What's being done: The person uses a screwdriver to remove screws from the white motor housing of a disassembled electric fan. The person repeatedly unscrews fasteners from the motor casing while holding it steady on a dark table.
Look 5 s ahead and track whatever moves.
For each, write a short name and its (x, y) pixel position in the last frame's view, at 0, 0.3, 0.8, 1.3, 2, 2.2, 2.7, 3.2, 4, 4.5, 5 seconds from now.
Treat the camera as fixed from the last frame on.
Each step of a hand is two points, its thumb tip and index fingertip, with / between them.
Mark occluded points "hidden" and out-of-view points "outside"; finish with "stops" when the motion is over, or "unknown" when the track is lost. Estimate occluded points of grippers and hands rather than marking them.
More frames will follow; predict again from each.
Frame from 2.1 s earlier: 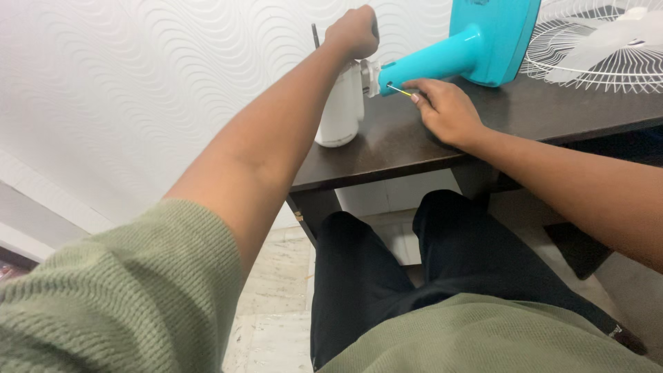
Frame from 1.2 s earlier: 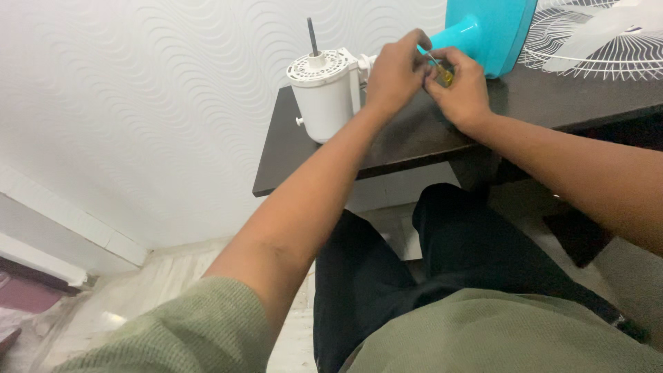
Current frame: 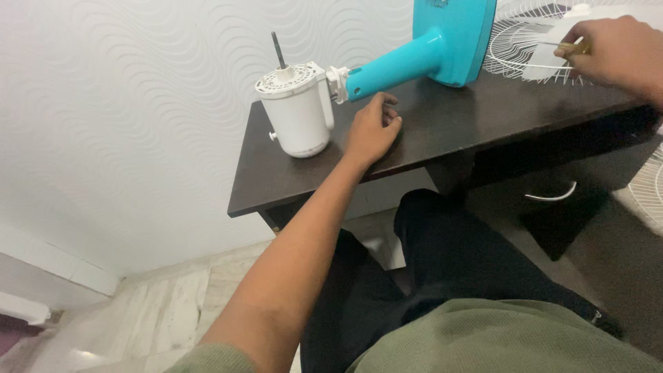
yellow-handled screwdriver: (568, 47) (561, 19) (516, 54) (514, 53) (478, 60) (462, 64) (395, 98) (391, 104) (388, 105) (371, 114) (366, 115)
white fan motor housing: (296, 112) (296, 112) (296, 112) (296, 112) (296, 112) (296, 112) (305, 133) (307, 133) (297, 141) stops
turquoise fan base with neck: (433, 50) (433, 50) (433, 50) (433, 50) (433, 50) (433, 50) (433, 50) (428, 60) (422, 73) stops
small metal bolt: hidden hidden hidden hidden hidden hidden hidden hidden (346, 125) (349, 127) (368, 121)
left hand: (398, 120)/(393, 104) (400, 124)/(395, 108) (404, 129)/(398, 114) (406, 130)/(400, 116) (391, 76)/(382, 67) (372, 56)/(356, 51) (361, 92)/(341, 64) (362, 100)/(342, 75) (345, 128)/(335, 111) (350, 121)/(334, 112) (350, 119)/(342, 103)
right hand: (567, 59)/(578, 55) (535, 40)/(543, 40) (521, 65)/(531, 60) (517, 67)/(526, 58) (528, 24)/(522, 35) (457, 70)/(456, 90) (382, 111)/(374, 115) (375, 116)/(373, 119) (368, 125)/(372, 116) (353, 134)/(364, 123) (343, 125)/(351, 129)

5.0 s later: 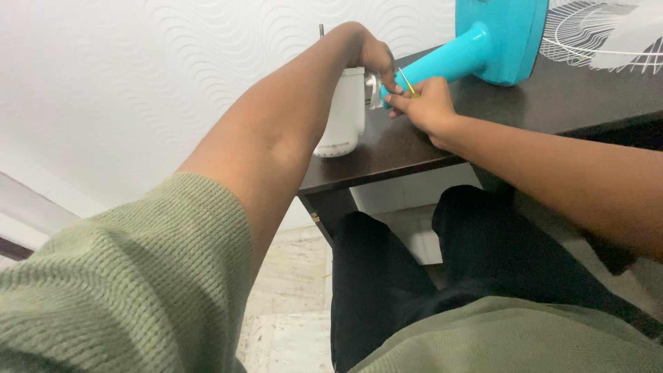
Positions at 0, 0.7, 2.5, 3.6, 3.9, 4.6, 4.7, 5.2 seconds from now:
yellow-handled screwdriver: (411, 90) (469, 74) hidden (441, 83) (442, 84) (445, 84) (440, 84) (445, 71)
white fan motor housing: (343, 111) (341, 112) (342, 114) (356, 114) (366, 109) (377, 123) (370, 121) (351, 110)
turquoise fan base with neck: (478, 48) (484, 48) (483, 51) (493, 51) (492, 52) (507, 53) (502, 53) (481, 40)
small metal bolt: (412, 95) (441, 87) hidden hidden hidden hidden hidden hidden
left hand: (395, 96)/(387, 82) (400, 79)/(392, 68) (399, 84)/(393, 71) (413, 102)/(400, 84) (446, 83)/(444, 54) (406, 129)/(399, 86) (391, 133)/(394, 89) (347, 134)/(380, 85)
right hand: (387, 99)/(394, 104) (449, 88)/(447, 95) unknown

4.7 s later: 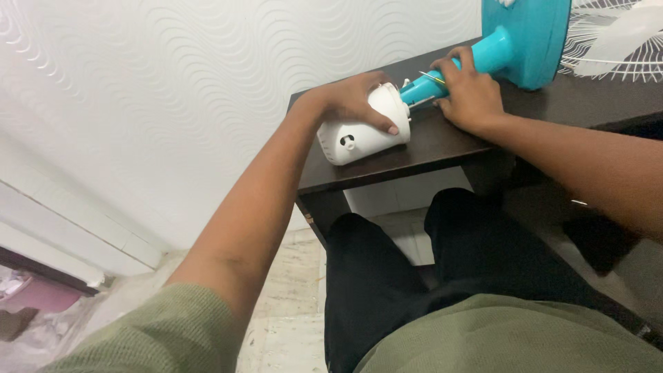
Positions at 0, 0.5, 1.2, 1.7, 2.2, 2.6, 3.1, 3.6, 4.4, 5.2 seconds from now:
yellow-handled screwdriver: (436, 81) (441, 67) (414, 92) (431, 82) (446, 76) (449, 81) (460, 89) (465, 84) (442, 82) (422, 94)
white fan motor housing: (365, 127) (346, 114) (352, 100) (346, 102) (346, 103) (346, 101) (345, 101) (346, 100) (352, 97) (366, 95)
turquoise fan base with neck: (498, 49) (476, 35) (467, 37) (438, 41) (420, 44) (413, 53) (435, 42) (444, 34) (439, 33) (438, 34)
left hand: (388, 135)/(389, 88) (343, 137)/(375, 84) (371, 120)/(370, 74) (361, 127)/(354, 77) (365, 118)/(353, 80) (360, 117)/(346, 78) (359, 118)/(346, 79) (364, 126)/(346, 78) (366, 118)/(350, 74) (385, 120)/(367, 72)
right hand: (439, 105)/(436, 68) (441, 87)/(429, 64) (405, 117)/(409, 80) (428, 105)/(418, 89) (435, 100)/(425, 82) (446, 103)/(436, 98) (448, 95)/(474, 64) (452, 93)/(474, 64) (438, 89)/(449, 72) (417, 97)/(416, 90)

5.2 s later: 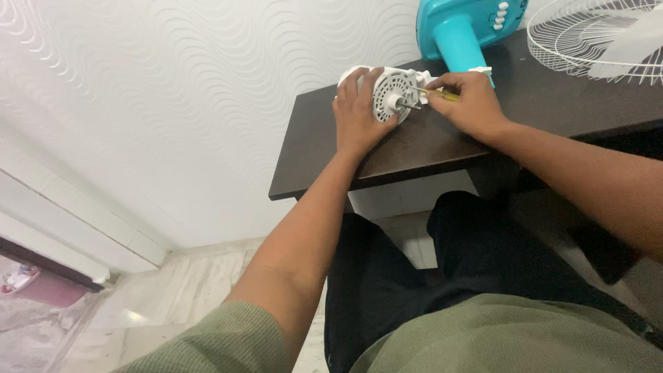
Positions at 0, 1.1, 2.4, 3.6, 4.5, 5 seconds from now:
yellow-handled screwdriver: (435, 93) (424, 97) (434, 91) (426, 102) (415, 102) (416, 98)
left hand: (397, 119)/(380, 70) (394, 114)/(379, 68) (406, 59)/(396, 62) (397, 68)/(393, 70) stops
right hand: (430, 97)/(429, 90) (422, 103)/(420, 95) (433, 93)/(428, 88) (423, 102)/(421, 95) (413, 110)/(414, 96) (413, 94)/(420, 116)

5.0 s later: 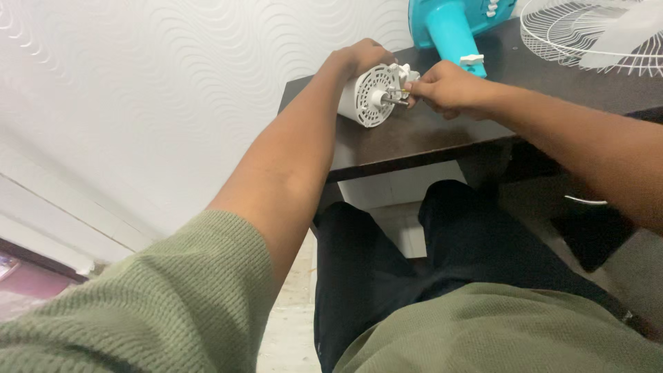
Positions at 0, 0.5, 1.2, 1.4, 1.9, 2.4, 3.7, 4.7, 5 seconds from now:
yellow-handled screwdriver: (408, 91) (409, 93) (406, 86) (410, 87) (404, 83) (409, 111) (418, 87) stops
left hand: (391, 66)/(390, 66) (392, 68)/(394, 67) (390, 62)/(393, 63) (389, 64)/(393, 64) (383, 66)/(390, 64) (386, 59)/(381, 63) (387, 57)/(379, 55) (389, 62)/(389, 60) (390, 59)/(386, 59)
right hand: (406, 87)/(413, 109) (417, 102)/(409, 89) (409, 92)/(408, 83) (411, 93)/(408, 81) (410, 90)/(408, 83) (422, 115)/(418, 99) (415, 92)/(420, 85) (421, 89)/(420, 86) (420, 87)/(421, 85)

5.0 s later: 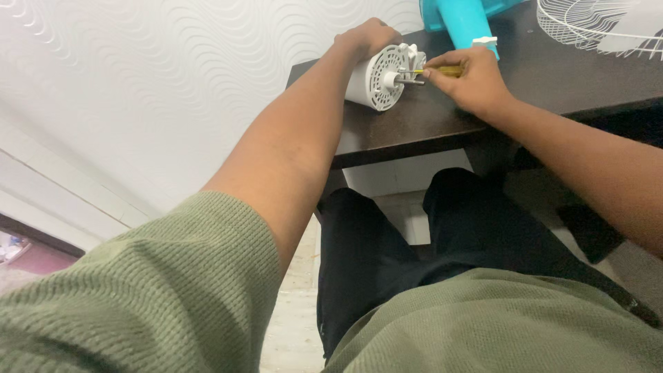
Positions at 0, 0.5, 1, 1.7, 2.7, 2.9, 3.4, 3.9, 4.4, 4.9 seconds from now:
right hand: (429, 72)/(430, 71) (425, 72)/(426, 66) (427, 70)/(434, 68) (432, 63)/(441, 72) (426, 73)/(430, 66) (429, 68)/(434, 71) (423, 72)/(426, 67) (424, 69)/(427, 62) (425, 72)/(429, 67) (427, 86)/(427, 74)

